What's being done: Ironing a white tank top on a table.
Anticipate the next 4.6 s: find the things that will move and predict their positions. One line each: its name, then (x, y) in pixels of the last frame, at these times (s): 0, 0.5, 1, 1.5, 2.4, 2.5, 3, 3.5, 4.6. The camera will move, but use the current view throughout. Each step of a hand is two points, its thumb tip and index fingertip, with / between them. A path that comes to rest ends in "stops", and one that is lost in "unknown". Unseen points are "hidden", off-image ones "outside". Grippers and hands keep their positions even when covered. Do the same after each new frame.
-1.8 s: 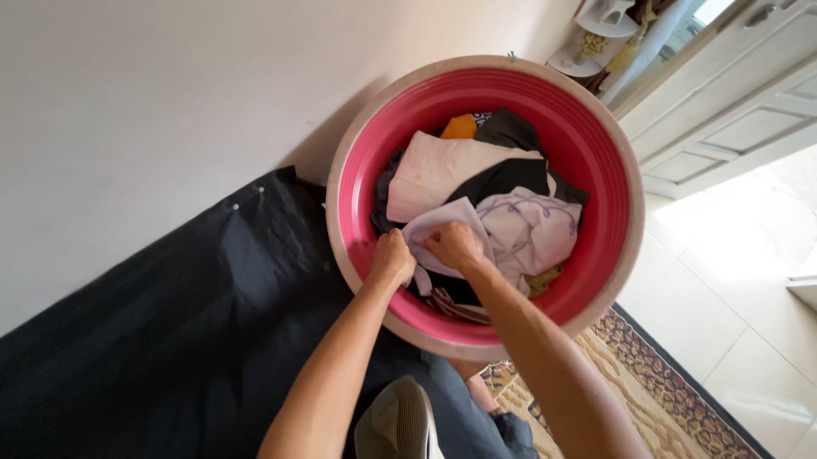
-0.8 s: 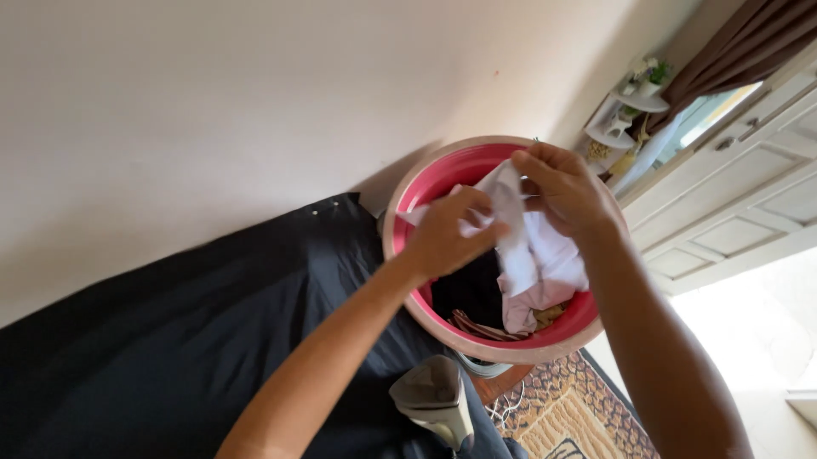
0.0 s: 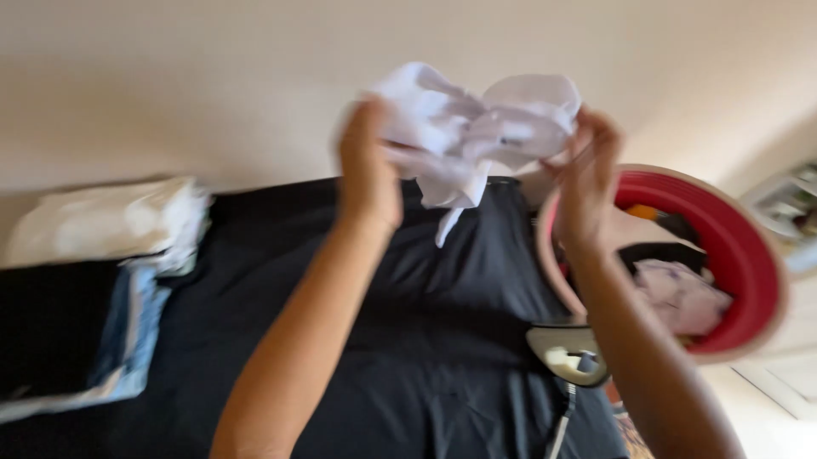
white tank top: (470, 130) (414, 237) (350, 314) (362, 242) (235, 133) (236, 140) (149, 210) (337, 318) (377, 331)
left hand: (373, 101)/(381, 116) (342, 330)/(334, 313) (334, 270)/(335, 273) (236, 143)/(235, 137) outside outside outside (370, 153)/(366, 143) (201, 335)/(196, 328)
right hand: (573, 129)/(587, 116) (435, 229)/(444, 206) (378, 315)/(370, 276) (357, 207)/(362, 159) (387, 32)/outside (391, 29)/(396, 6) (349, 212)/(339, 210) (441, 367)/(425, 366) (512, 404)/(523, 402)

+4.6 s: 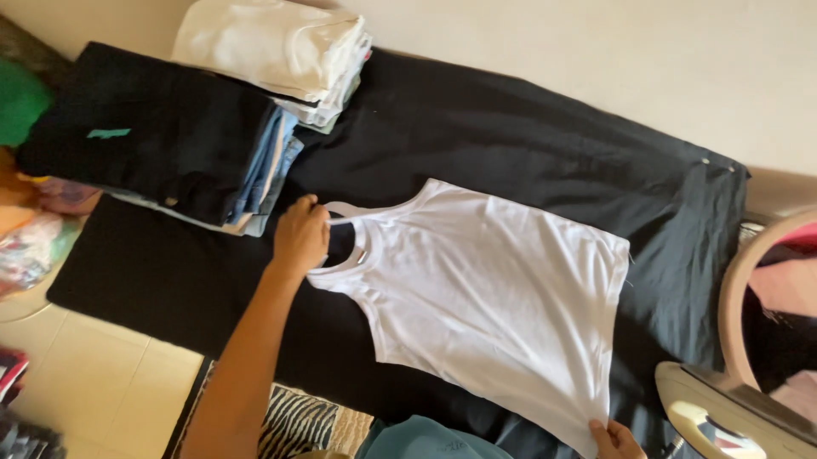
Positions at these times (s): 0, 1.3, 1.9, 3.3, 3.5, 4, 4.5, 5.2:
white tank top: (492, 293) (487, 280) (492, 274) (561, 305) (563, 306) (568, 153) (497, 248) (483, 304)
left hand: (324, 226)/(322, 217) (440, 176)/(437, 160) (325, 205)/(322, 178) (353, 219)/(344, 194) (347, 221)/(335, 200) outside (387, 279)/(378, 273) (333, 253)/(324, 226)
right hand: (595, 424)/(605, 426) (633, 218)/(642, 215) (585, 256)/(611, 234) outside outside outside (678, 375)/(675, 361) (569, 308)/(589, 288)

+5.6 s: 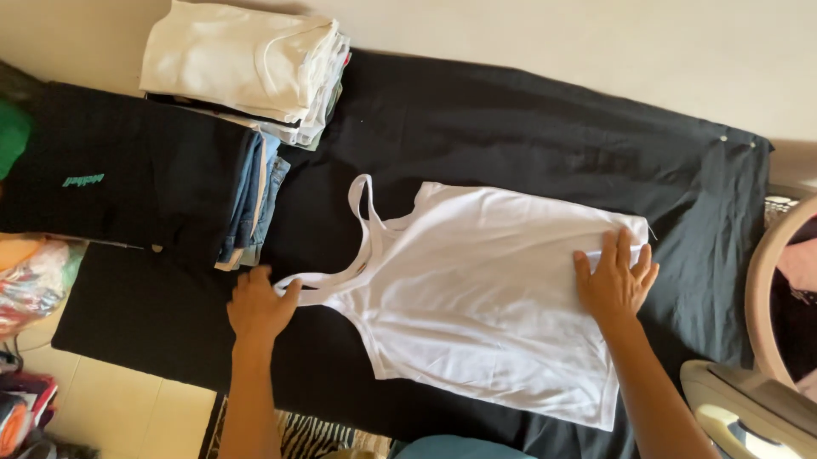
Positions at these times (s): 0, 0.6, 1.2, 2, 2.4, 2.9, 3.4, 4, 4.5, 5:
left hand: (299, 284)/(269, 276) (299, 184)/(300, 177) (286, 166)/(295, 174) (444, 184)/(442, 158) (429, 176)/(426, 174) (276, 299)/(266, 278) (277, 284)/(274, 276) (412, 343)/(394, 297) (456, 286)/(439, 237) (464, 268)/(444, 224)
right hand: (578, 256)/(611, 236) (582, 259)/(619, 234) (584, 258)/(621, 232) (587, 255)/(627, 230) (587, 258)/(624, 233) (540, 373)/(582, 340) (541, 385)/(576, 349) (562, 348)/(601, 322) (575, 273)/(613, 249) (583, 290)/(623, 266)

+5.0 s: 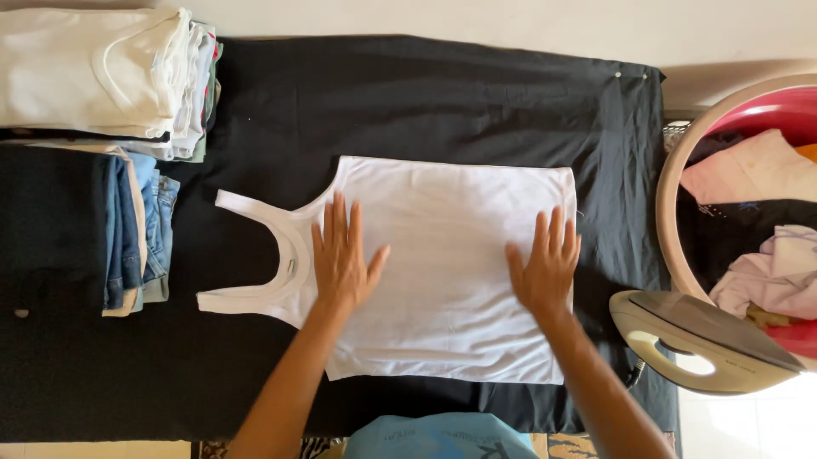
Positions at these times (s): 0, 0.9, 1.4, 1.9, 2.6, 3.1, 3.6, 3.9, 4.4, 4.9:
white tank top: (428, 268) (434, 267) (434, 267) (436, 237) (363, 281) (190, 376) (190, 376) (190, 376) (350, 298) (385, 271)
cream and purple iron: (696, 342) (696, 342) (683, 319) (354, 314) (278, 304) (260, 303) (248, 302) (335, 253) (348, 258) (310, 227)
left hand: (388, 245)/(357, 204) (379, 404)/(375, 378) (363, 401)/(343, 368) (210, 280)/(196, 276) (208, 281)/(211, 281) (171, 290)/(185, 297) (157, 300)/(176, 302) (187, 279)/(175, 282) (231, 192)/(227, 196) (224, 193)/(223, 192)
right hand: (507, 243)/(539, 213) (557, 402)/(574, 378) (684, 344)/(696, 351) (352, 326)/(368, 303) (266, 310)/(287, 289) (241, 306)/(270, 287) (233, 306)/(264, 283) (325, 257)/(346, 242) (334, 263)/(362, 246) (292, 224)/(318, 208)

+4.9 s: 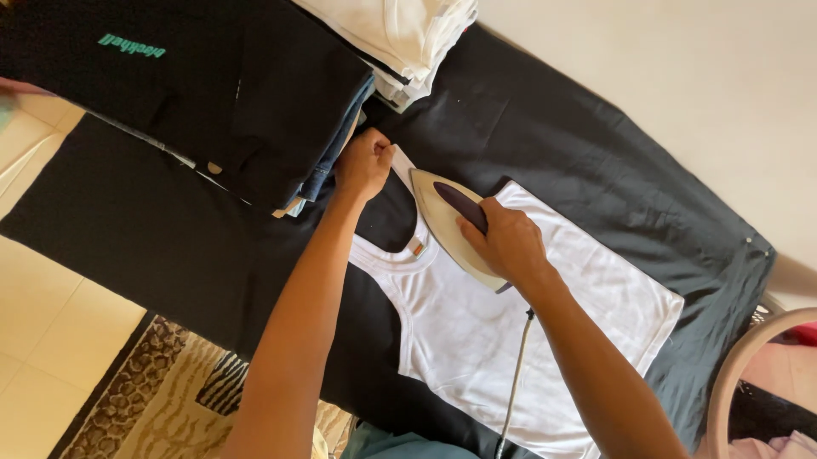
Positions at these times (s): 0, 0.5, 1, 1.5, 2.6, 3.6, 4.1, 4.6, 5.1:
cream and purple iron: (465, 229) (442, 210) (436, 204) (516, 274) (545, 279) (608, 338) (636, 361) (627, 360) (473, 289)
left hand: (392, 150)/(387, 148) (382, 152)/(386, 148) (376, 151)/(380, 144) (390, 161)/(377, 145) (501, 188)/(519, 173) (512, 233)/(525, 199) (510, 234)/(523, 201) (506, 229)/(522, 196) (439, 237)/(441, 207)
right hand: (461, 221)/(483, 219) (442, 202)/(465, 203) (433, 193)/(457, 197) (514, 266)/(536, 269) (557, 266)/(561, 280) (628, 331)/(631, 343) (663, 354)/(661, 371) (638, 355)/(643, 362) (462, 278)/(476, 243)

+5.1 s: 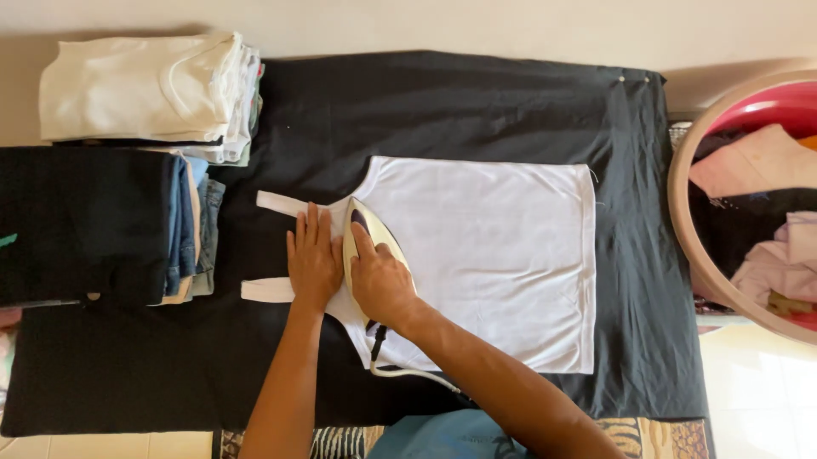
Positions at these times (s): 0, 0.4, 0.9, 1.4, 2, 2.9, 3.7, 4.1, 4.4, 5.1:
white tank top: (460, 261) (460, 261) (460, 261) (460, 261) (460, 261) (460, 261) (460, 261) (443, 248) (445, 250) (423, 251)
cream and purple iron: (375, 263) (414, 261) (469, 266) (531, 285) (577, 271) (624, 285) (455, 298) (460, 302) stops
left hand: (341, 238)/(327, 212) (344, 238)/(328, 211) (346, 243)/(329, 214) (346, 243)/(330, 217) (342, 244)/(327, 218) (344, 236)/(329, 214) (365, 353)/(336, 339) (371, 348)/(360, 357) (352, 357)/(351, 357) (342, 356)/(329, 360)
right hand: (357, 260)/(356, 225) (405, 256)/(409, 220) (467, 257)/(477, 223) (541, 277)/(553, 246) (587, 263)/(595, 225) (616, 289)/(660, 249) (472, 318)/(460, 281) (571, 337)/(587, 342) (584, 341)/(591, 341) (495, 326)/(507, 295)

